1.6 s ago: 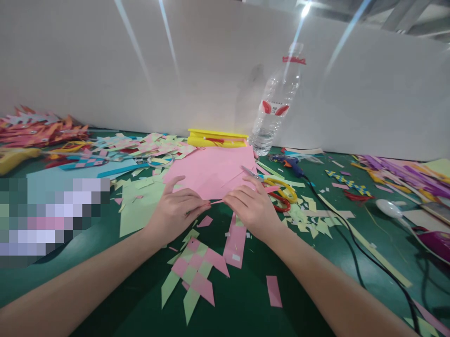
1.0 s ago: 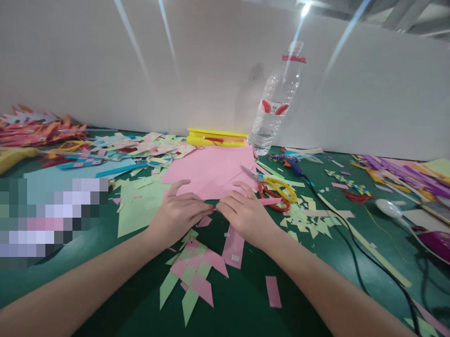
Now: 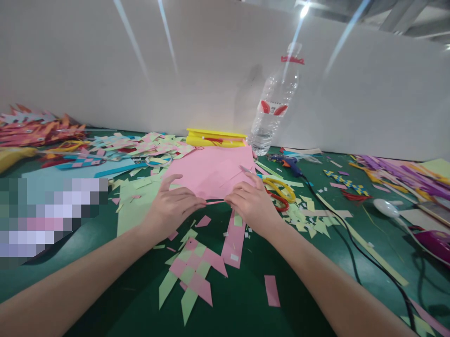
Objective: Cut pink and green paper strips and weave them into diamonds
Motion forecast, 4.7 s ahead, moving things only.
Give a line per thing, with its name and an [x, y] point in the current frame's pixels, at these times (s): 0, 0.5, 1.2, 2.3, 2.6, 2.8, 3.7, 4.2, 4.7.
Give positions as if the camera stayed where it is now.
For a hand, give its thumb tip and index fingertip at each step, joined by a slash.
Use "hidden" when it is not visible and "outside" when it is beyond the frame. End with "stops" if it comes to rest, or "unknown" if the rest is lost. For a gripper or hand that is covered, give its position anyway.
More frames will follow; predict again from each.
long folded pink paper strip: [214, 201] [213, 191] [209, 197] [208, 179] [208, 184] [204, 192] [176, 197] [172, 198] [172, 197]
left hand: [203, 203]/[205, 207] [189, 187]/[188, 193] [189, 192]/[198, 189] [176, 174]/[174, 184] [169, 167]/[171, 177] [172, 174]/[172, 167] [193, 196]/[195, 195] [207, 216]/[218, 196] [207, 220]/[218, 197]
right hand: [232, 198]/[227, 204] [244, 186]/[242, 192] [229, 199]/[226, 203] [241, 185]/[243, 192] [246, 175]/[243, 186] [239, 184]/[241, 196] [269, 187]/[274, 183] [265, 190]/[269, 187] [268, 186]/[273, 182]

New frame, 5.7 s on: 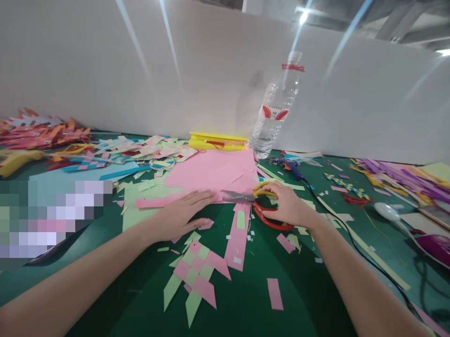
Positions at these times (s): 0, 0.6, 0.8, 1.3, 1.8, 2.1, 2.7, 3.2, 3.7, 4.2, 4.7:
long folded pink paper strip: [180, 198] [182, 199] [183, 199] [185, 198] [187, 197] [187, 197] [188, 198] [188, 199] [207, 197] [209, 201] [209, 201]
left hand: [210, 222]/[218, 196] [211, 222]/[219, 198] [211, 222]/[220, 200] [217, 218]/[223, 198] [220, 198]/[225, 198] [218, 197]/[228, 199] [217, 195]/[228, 199] [216, 194]/[227, 196] [212, 183]/[220, 179] [217, 195]/[225, 191] [217, 196]/[224, 192]
right hand: [262, 210]/[258, 195] [267, 214]/[259, 197] [263, 216]/[256, 198] [263, 210]/[256, 195] [266, 208]/[258, 193] [266, 209]/[257, 193] [261, 210]/[254, 194] [261, 212]/[255, 197] [270, 207]/[267, 192] stops

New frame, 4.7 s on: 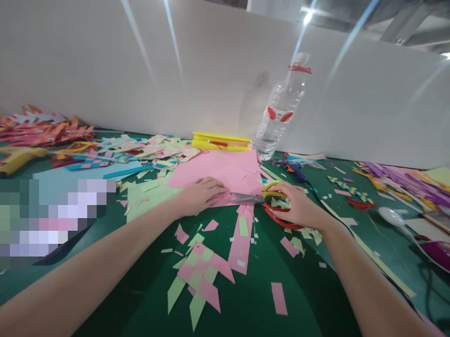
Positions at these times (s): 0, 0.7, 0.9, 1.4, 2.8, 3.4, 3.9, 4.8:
scissors with red and yellow handles: [264, 199] [262, 201] [260, 203] [259, 205] [256, 206] [253, 207] [247, 209] [241, 212]
left hand: [220, 197]/[227, 193] [220, 197]/[228, 193] [221, 198]/[228, 193] [225, 201]/[234, 201] stops
right hand: [271, 210]/[268, 194] [268, 212]/[265, 195] [267, 212]/[263, 196] [268, 214]/[260, 197] [263, 214]/[255, 198] [260, 216]/[250, 203] [255, 219]/[245, 206] [249, 222]/[239, 206]

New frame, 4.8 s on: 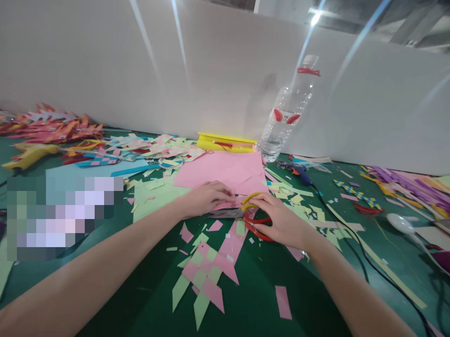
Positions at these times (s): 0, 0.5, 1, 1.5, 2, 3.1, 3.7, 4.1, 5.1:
scissors with red and yellow handles: [245, 213] [244, 218] [266, 205] [265, 207] [257, 211] [260, 210] [257, 209] [255, 211] [250, 213]
left hand: [226, 202]/[237, 203] [228, 202]/[237, 204] [235, 189]/[241, 192] [218, 198]/[226, 198] [213, 201]/[225, 200] [223, 205]/[232, 203] stops
right hand: [254, 224]/[244, 207] [253, 227]/[243, 211] [275, 216]/[267, 200] [272, 216]/[263, 203] [264, 220]/[255, 206] [267, 218]/[259, 204] [265, 219]/[255, 205] [262, 221]/[253, 207] [257, 223]/[249, 211]

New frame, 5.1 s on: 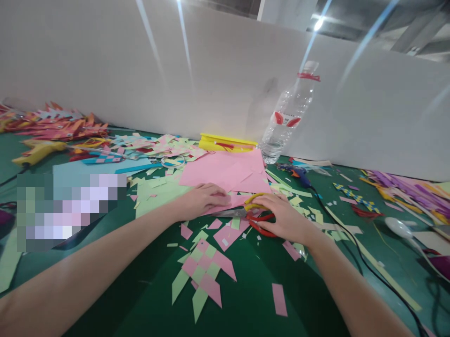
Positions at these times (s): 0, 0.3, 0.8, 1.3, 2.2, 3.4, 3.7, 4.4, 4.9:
scissors with red and yellow handles: [249, 213] [246, 214] [244, 215] [241, 215] [239, 217] [245, 216] [243, 217] [238, 214] [235, 218]
right hand: [255, 222]/[248, 210] [251, 223]/[245, 211] [251, 225]/[244, 211] [248, 224]/[241, 211] [248, 226]/[241, 210] [252, 224]/[246, 211] [251, 226]/[244, 213] [245, 226]/[239, 214] [241, 229]/[235, 215]

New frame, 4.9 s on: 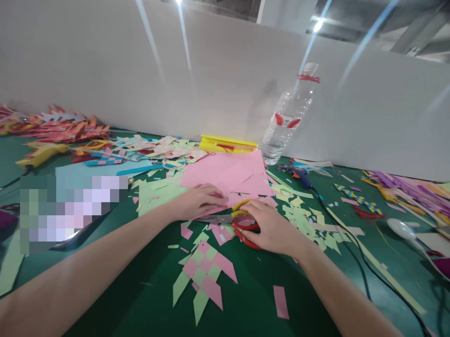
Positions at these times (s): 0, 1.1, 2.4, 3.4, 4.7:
scissors with red and yellow handles: [236, 219] [233, 218] [277, 189] [288, 194] [288, 194]
left hand: [218, 206]/[230, 206] [218, 207]/[228, 207] [217, 208]/[218, 203] [215, 207]/[215, 201] [226, 214]/[232, 200]
right hand: [242, 230]/[236, 217] [240, 227]/[233, 214] [275, 196]/[282, 187] [258, 207]/[248, 203] [253, 204]/[252, 208]

